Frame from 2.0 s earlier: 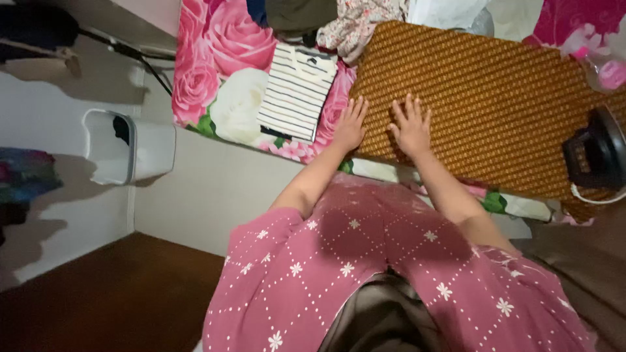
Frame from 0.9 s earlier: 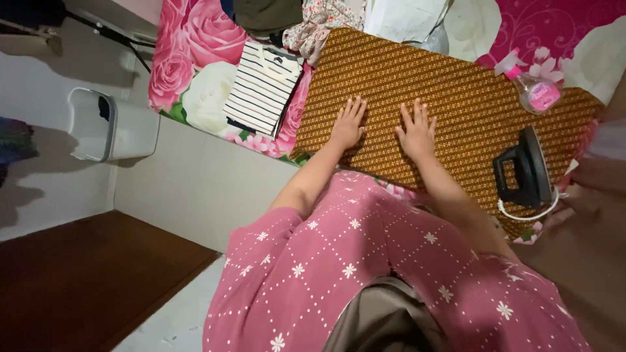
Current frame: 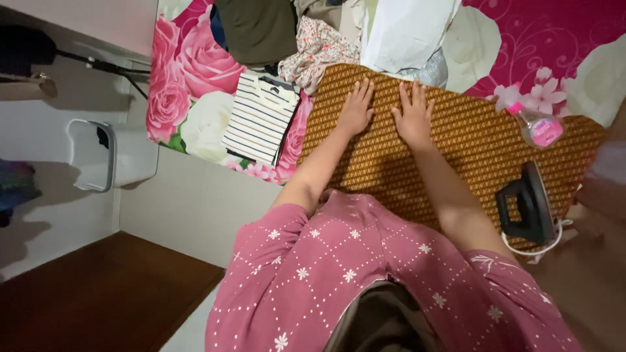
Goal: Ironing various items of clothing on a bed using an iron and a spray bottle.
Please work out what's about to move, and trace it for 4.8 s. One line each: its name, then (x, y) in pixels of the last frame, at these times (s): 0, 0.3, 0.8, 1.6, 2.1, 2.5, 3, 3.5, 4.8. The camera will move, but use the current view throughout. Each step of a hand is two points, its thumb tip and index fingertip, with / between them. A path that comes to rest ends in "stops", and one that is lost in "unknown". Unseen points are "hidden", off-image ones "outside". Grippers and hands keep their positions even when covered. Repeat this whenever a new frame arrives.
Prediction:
beige shirt: hidden hidden outside outside outside outside outside (406, 20) (380, 87)
pale pink patterned garment: hidden hidden outside outside outside outside outside hidden (425, 85)
left hand: (373, 109)/(372, 79) (377, 72)/(374, 41) (379, 27)/(367, 9) (387, 1)/outside (389, 9)/outside (391, 15)/(383, 3) (375, 2)/outside (376, 14)/outside (411, 89)/(389, 82)
right hand: (391, 108)/(402, 81) (396, 68)/(406, 37) (391, 33)/(406, 0) outside outside outside outside outside (417, 91)/(415, 88)

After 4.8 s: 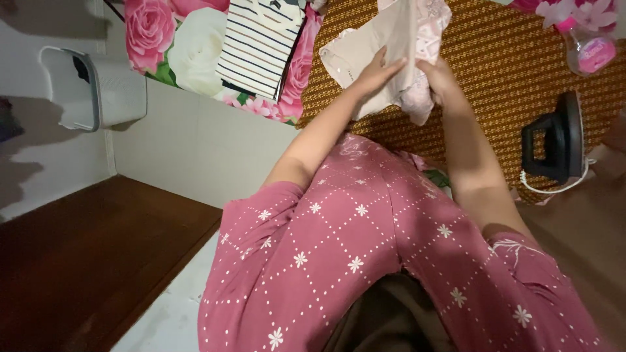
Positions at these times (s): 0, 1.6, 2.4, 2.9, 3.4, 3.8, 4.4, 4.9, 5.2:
beige shirt: (370, 59) (406, 100) (406, 100) (411, 98) (414, 94) (420, 85) (422, 89) (428, 91) (458, 85)
pale pink patterned garment: (426, 54) (408, 34) (348, 26) (344, 28) (328, 43) stops
left hand: (408, 60)/(385, 45) (372, 34)/(395, 42) (332, 22)/outside (323, 42)/(336, 4) (345, 69)/(353, 48) (370, 106)/(361, 98) (400, 80)/(400, 78) (385, 53)/(389, 47) (383, 52)/(387, 43)
right hand: (416, 60)/(414, 54) outside (435, 79)/(436, 73) (449, 97)/(456, 95) (451, 103)/(449, 102) (443, 110)/(448, 108) (414, 127)/(445, 97) (467, 99)/(468, 91) (521, 102)/(523, 85)

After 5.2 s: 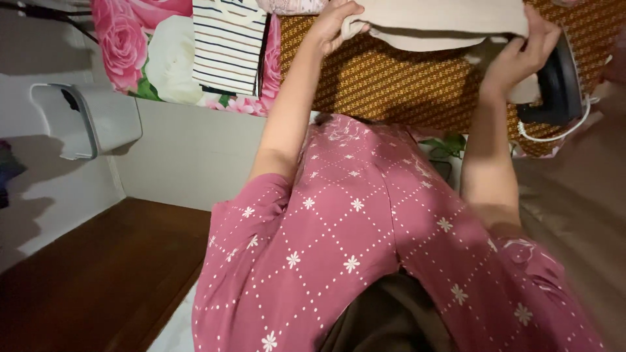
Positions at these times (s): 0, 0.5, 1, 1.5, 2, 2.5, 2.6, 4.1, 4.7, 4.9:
beige shirt: (438, 22) (410, 55) (409, 55) (408, 58) (413, 60) (417, 60) (417, 56) (403, 40) (407, 33) (402, 33)
left hand: (361, 7)/outside (314, 67)/(311, 75) (312, 69)/(315, 66) (329, 48)/(319, 39) (330, 27)/(331, 13) (308, 78)/(311, 80) (311, 71)/(313, 77) unknown
right hand: (521, 34)/(521, 14) (423, 96)/(422, 93) (463, 94)/(482, 91) (469, 78)/(474, 78) (471, 73)/(482, 71) (464, 114)/(468, 114) (469, 103)/(475, 101) (490, 58)/(508, 44) (520, 23)/(525, 18) (500, 37)/(515, 24)

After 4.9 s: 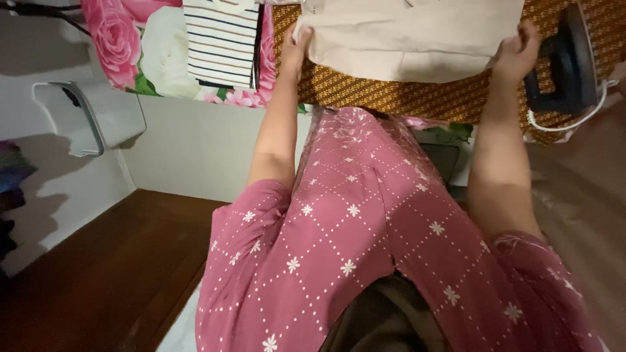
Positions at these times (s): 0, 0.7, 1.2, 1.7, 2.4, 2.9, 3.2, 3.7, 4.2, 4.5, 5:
beige shirt: (409, 35) (402, 36) (410, 37) (406, 44) (406, 39) (409, 44) (398, 48) (390, 42) (388, 58) (391, 57) (391, 50)
left hand: (309, 28)/(302, 21) (303, 44)/(305, 38) (296, 36)/(304, 43) (300, 18)/(317, 20) (315, 25)/(313, 22) (322, 68)/(313, 68) (317, 98)/(314, 101) (297, 51)/(281, 46) outside outside outside
right hand: (513, 32)/(530, 18) (500, 37)/(515, 32) (530, 42)/(535, 45) (542, 38)/(543, 51) (509, 45)/(501, 50) (501, 69)/(499, 70) (473, 96)/(477, 99) (473, 52)/(483, 39) (492, 18)/(512, 1) (500, 4)/(504, 4) outside

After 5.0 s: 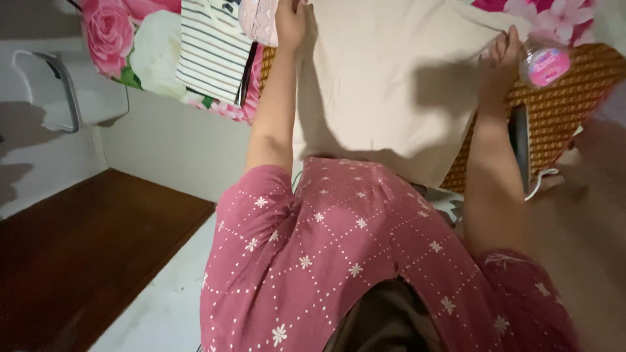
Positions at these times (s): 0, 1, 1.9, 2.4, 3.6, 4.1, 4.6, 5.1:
beige shirt: (386, 83) (397, 82) (430, 82) (432, 84) (407, 81) (400, 79) (406, 70) (399, 75)
left hand: outside (321, 116)/(317, 102) (353, 99)/(359, 79) (336, 103)/(332, 99) (312, 80)/(303, 85) (296, 95)/(285, 95) (320, 82)/(316, 59) (343, 101)/(350, 67)
right hand: (496, 46)/(508, 26) (468, 120)/(492, 109) (368, 78)/(370, 77) (389, 61)/(389, 59) (471, 118)/(482, 127) (467, 127)/(472, 133) (478, 87)/(483, 80) (520, 31)/(523, 17)

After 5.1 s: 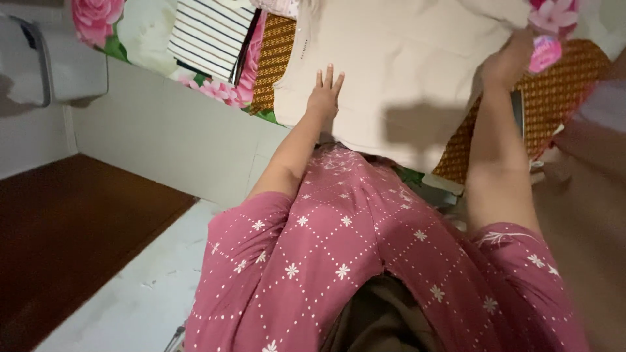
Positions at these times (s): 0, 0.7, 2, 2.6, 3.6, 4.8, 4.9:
beige shirt: (396, 73) (396, 73) (396, 73) (396, 73) (395, 94) (399, 101) (399, 101)
clear and pink spray bottle: (543, 53) (549, 79) (437, 114) (424, 122) (418, 145) (406, 136) (403, 130)
left hand: (334, 106)/(342, 71) (333, 106)/(345, 81) (284, 79)/(282, 75) (299, 94)/(296, 79) (306, 86)/(301, 85) (310, 86)/(307, 66) (309, 85)/(306, 66)
right hand: (511, 46)/(514, 32) (542, 47)/(552, 36) (432, 94)/(439, 94) (418, 97)/(426, 100) (406, 122)/(416, 122) (390, 116)/(396, 117) (387, 109)/(394, 109)

